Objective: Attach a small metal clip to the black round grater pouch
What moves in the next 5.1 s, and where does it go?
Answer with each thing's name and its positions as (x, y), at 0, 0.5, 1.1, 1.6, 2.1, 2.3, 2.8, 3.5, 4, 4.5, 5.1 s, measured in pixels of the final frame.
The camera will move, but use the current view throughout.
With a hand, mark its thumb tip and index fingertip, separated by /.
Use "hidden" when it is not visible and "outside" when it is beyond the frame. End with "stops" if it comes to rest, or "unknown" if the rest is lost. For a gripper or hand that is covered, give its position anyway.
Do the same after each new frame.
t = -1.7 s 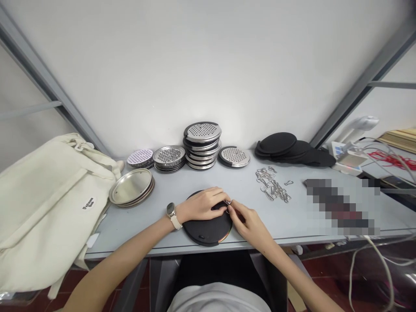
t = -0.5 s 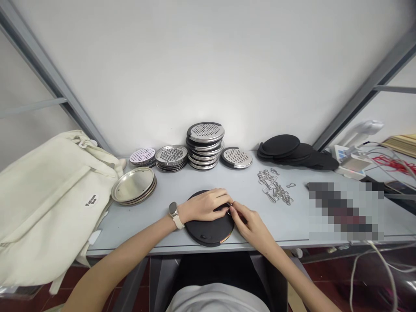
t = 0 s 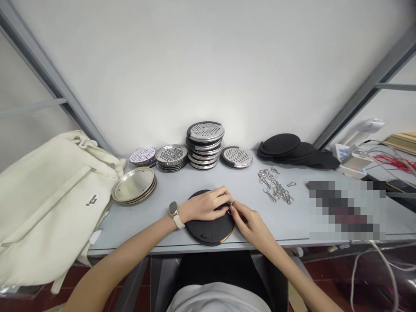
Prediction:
left hand: (226, 208)/(234, 206) (227, 208)/(235, 206) (228, 209)/(234, 207) (228, 207)/(234, 204) (227, 207)/(236, 204) (227, 207)/(236, 200) (227, 206)/(232, 201) (228, 207)/(230, 205) (221, 189)/(215, 205) (226, 200)/(222, 199) (227, 211)/(231, 204)

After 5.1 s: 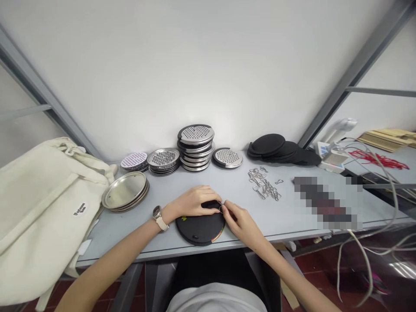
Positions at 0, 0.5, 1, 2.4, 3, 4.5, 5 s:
left hand: (218, 211)/(221, 204) (216, 208)/(222, 205) (215, 210)/(222, 204) (215, 202)/(220, 204) (218, 211)/(224, 201) (217, 208)/(225, 200) (217, 208)/(226, 201)
right hand: (223, 208)/(227, 217) (223, 208)/(229, 217) (223, 209)/(228, 217) (220, 211)/(222, 210) (223, 207)/(227, 216) (221, 206)/(226, 213) (221, 208)/(229, 216)

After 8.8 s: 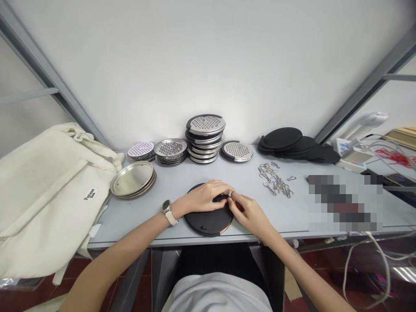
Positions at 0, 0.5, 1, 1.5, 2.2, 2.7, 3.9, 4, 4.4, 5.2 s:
left hand: (226, 201)/(236, 195) (226, 200)/(229, 197) (227, 200)/(230, 200) (227, 200)/(232, 200) (226, 200)/(229, 200) (227, 200)/(230, 198) (227, 201)/(230, 201) (226, 201)/(228, 202) (227, 201)/(229, 202) (226, 201)/(231, 198)

